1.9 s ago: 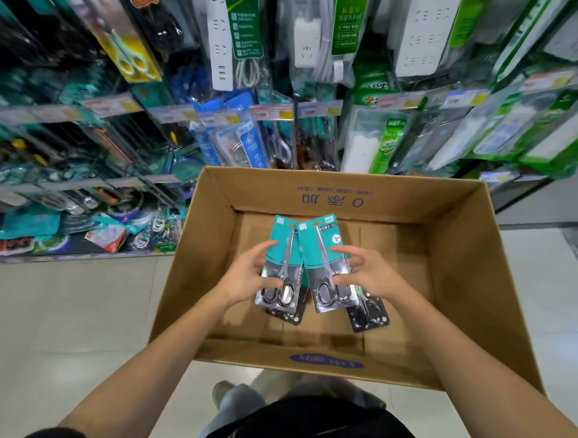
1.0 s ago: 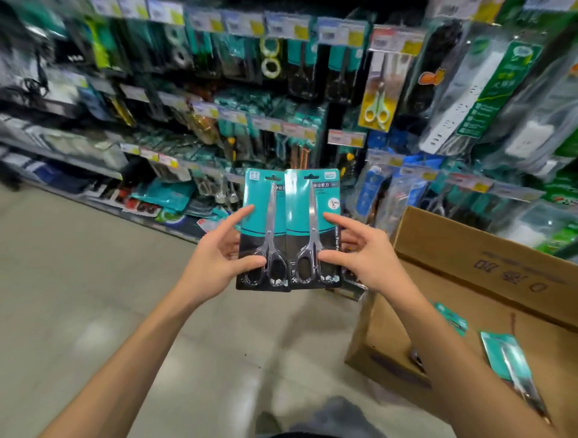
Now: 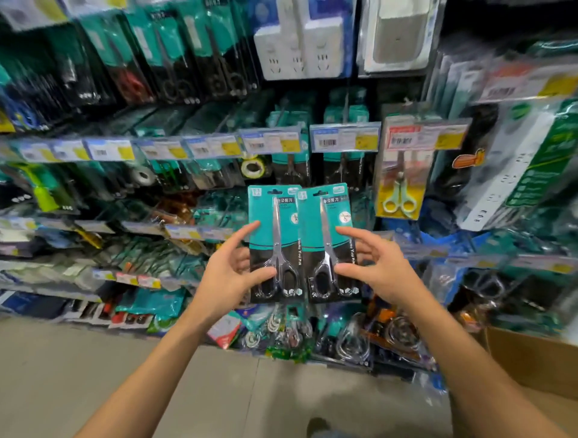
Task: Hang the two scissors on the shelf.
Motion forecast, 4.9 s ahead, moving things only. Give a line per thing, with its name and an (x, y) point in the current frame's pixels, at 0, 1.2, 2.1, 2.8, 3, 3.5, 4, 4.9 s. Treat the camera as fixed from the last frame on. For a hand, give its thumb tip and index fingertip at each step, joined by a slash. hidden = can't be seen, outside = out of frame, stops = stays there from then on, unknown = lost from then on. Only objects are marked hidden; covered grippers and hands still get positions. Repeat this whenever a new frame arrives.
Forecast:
scissors in teal and black pack: (275, 244) (269, 174) (266, 156) (256, 157) (253, 160) (253, 163) (260, 170) (251, 159)
scissors in teal and black pack: (329, 244) (343, 188) (344, 185) (338, 183) (340, 175) (346, 164) (346, 158) (346, 158)
left hand: (274, 267)/(262, 222) (279, 219)/(271, 179) (277, 215)/(268, 170) (271, 218)/(262, 173) (270, 218)/(260, 175) (269, 222)/(261, 179) (277, 222)/(269, 182) (275, 207)/(265, 167)
right hand: (334, 267)/(335, 228) (346, 208)/(353, 174) (346, 208)/(355, 174) (341, 202)/(351, 168) (341, 196)/(350, 165) (342, 178)/(358, 174) (318, 196)/(321, 185) (285, 205)/(289, 178)

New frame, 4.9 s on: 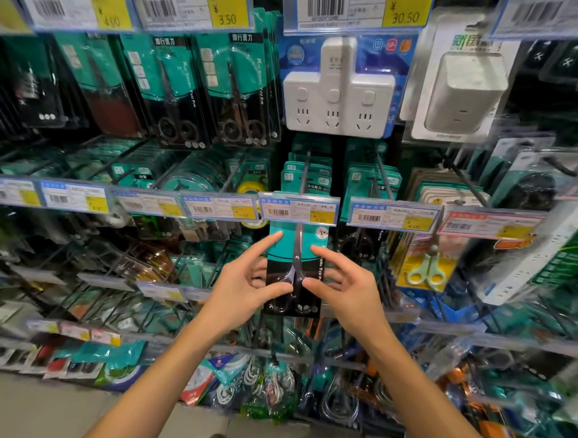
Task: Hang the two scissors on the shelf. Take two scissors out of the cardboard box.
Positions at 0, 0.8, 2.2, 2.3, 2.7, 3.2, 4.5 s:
scissors in teal and black pack: (296, 262) (302, 226) stops
left hand: (290, 282)/(280, 231) (287, 250)/(283, 218) outside outside outside outside outside
right hand: (305, 282)/(310, 247) (307, 242)/(313, 216) outside outside outside outside outside

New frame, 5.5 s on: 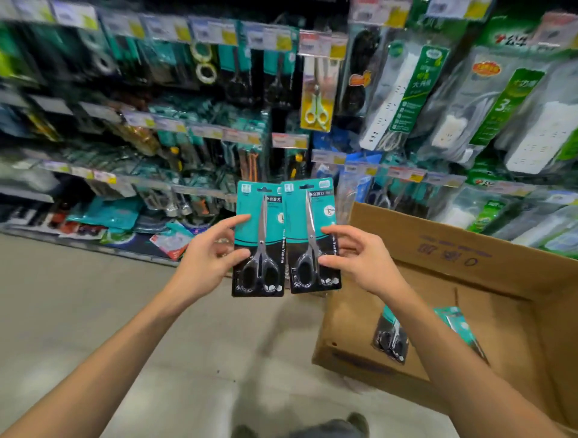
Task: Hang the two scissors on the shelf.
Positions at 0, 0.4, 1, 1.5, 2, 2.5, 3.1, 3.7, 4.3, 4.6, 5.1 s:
scissors in teal and black pack: (259, 239) (205, 210) (221, 126) (220, 99) (225, 94) (223, 92) (222, 94) (224, 98) (218, 91) (220, 87) (220, 84)
scissors in teal and black pack: (312, 236) (256, 205) (262, 123) (272, 92) (273, 91) (273, 92) (281, 86) (284, 82) (286, 77) stops
left hand: (247, 253)/(250, 219) (194, 220)/(191, 185) (211, 131)/(213, 104) (211, 106)/(212, 78) (215, 101)/(217, 74) (213, 99)/(214, 73) (212, 102)/(214, 75) (215, 106)/(217, 82) (209, 103)/(208, 76) (212, 98)/(212, 68) (214, 97)/(215, 70)
right hand: (322, 264)/(322, 234) (262, 226)/(263, 200) (265, 135)/(266, 116) (271, 102)/(275, 80) (273, 99)/(279, 76) (271, 100)/(277, 78) (280, 92)/(286, 77) (277, 90)/(283, 80) (221, 113)/(222, 96) (223, 112)/(224, 93) (224, 108)/(225, 88)

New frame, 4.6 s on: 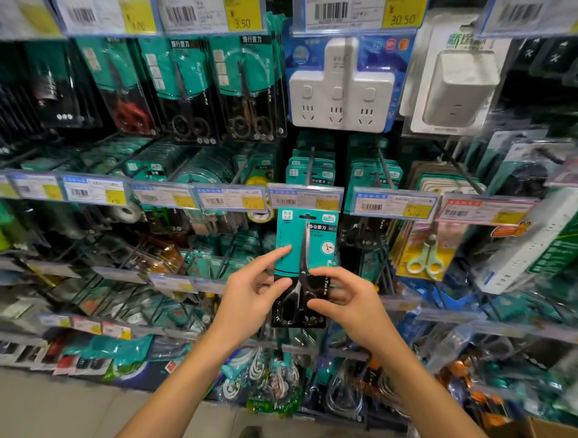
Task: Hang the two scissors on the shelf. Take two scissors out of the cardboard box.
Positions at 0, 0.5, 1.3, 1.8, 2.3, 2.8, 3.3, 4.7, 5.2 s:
scissors in teal and black pack: (304, 268) (302, 258) (303, 244) (307, 228) (311, 215) stops
left hand: (289, 279)/(293, 244) (289, 271)/(291, 237) (290, 252)/(292, 220) (295, 255)/(298, 212) (296, 245)/(299, 206) (303, 304)/(303, 264) outside outside outside
right hand: (309, 301)/(309, 273) (308, 291)/(307, 261) (307, 271)/(306, 242) (312, 255)/(310, 227) (312, 238)/(312, 217) (323, 305)/(333, 267) outside outside outside

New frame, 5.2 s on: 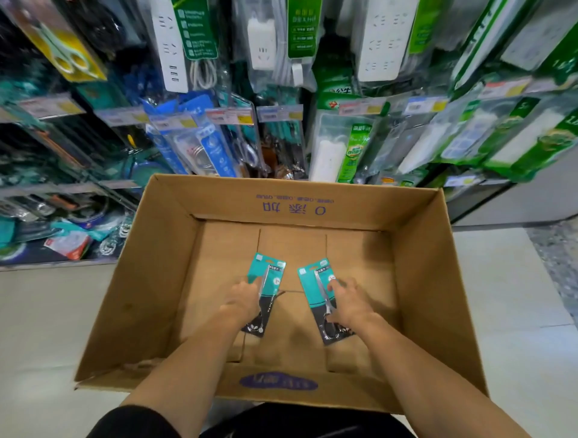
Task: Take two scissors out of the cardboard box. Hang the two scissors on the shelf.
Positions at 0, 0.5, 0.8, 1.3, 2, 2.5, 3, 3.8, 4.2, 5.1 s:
scissors in teal and black pack: (262, 294) (266, 304) (248, 295) (23, 257) outside outside outside outside outside outside
scissors in teal and black pack: (325, 301) (333, 305) (308, 286) (98, 253) outside outside outside outside outside outside
left hand: (257, 303)/(259, 277) (254, 306)/(260, 293) (235, 296)/(249, 275) (21, 271)/(8, 237) outside outside outside outside outside outside
right hand: (326, 318)/(329, 286) (338, 319)/(335, 299) (317, 305)/(313, 281) (121, 280)/(122, 241) outside outside outside outside outside outside

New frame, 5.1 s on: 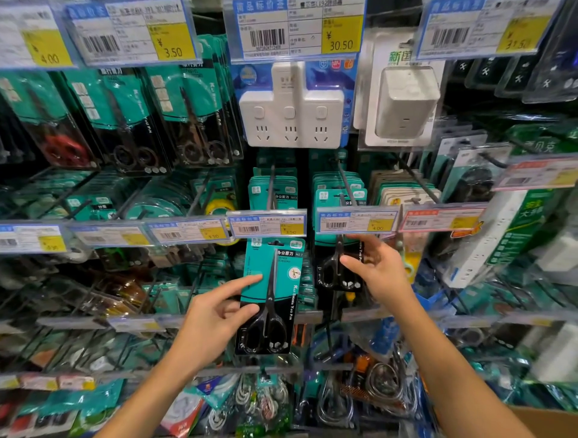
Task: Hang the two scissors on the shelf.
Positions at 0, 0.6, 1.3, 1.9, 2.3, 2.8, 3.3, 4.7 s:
scissors in teal and black pack: (270, 295) (271, 294) (267, 293) (273, 275) (272, 256) (273, 271) stops
scissors in teal and black pack: (340, 239) (337, 233) (336, 225) stops
left hand: (256, 307)/(259, 274) (259, 306)/(259, 272) (255, 303)/(257, 270) (260, 282)/(261, 250) (264, 287)/(268, 246) (263, 302)/(254, 243) (265, 302)/(259, 245) (267, 298)/(257, 233)
right hand: (343, 258)/(348, 237) (334, 259)/(336, 242) (281, 317)/(280, 286) (292, 284)/(287, 263) (288, 270)/(284, 251) (291, 281)/(288, 261) (292, 279)/(290, 259) (294, 271)/(294, 241)

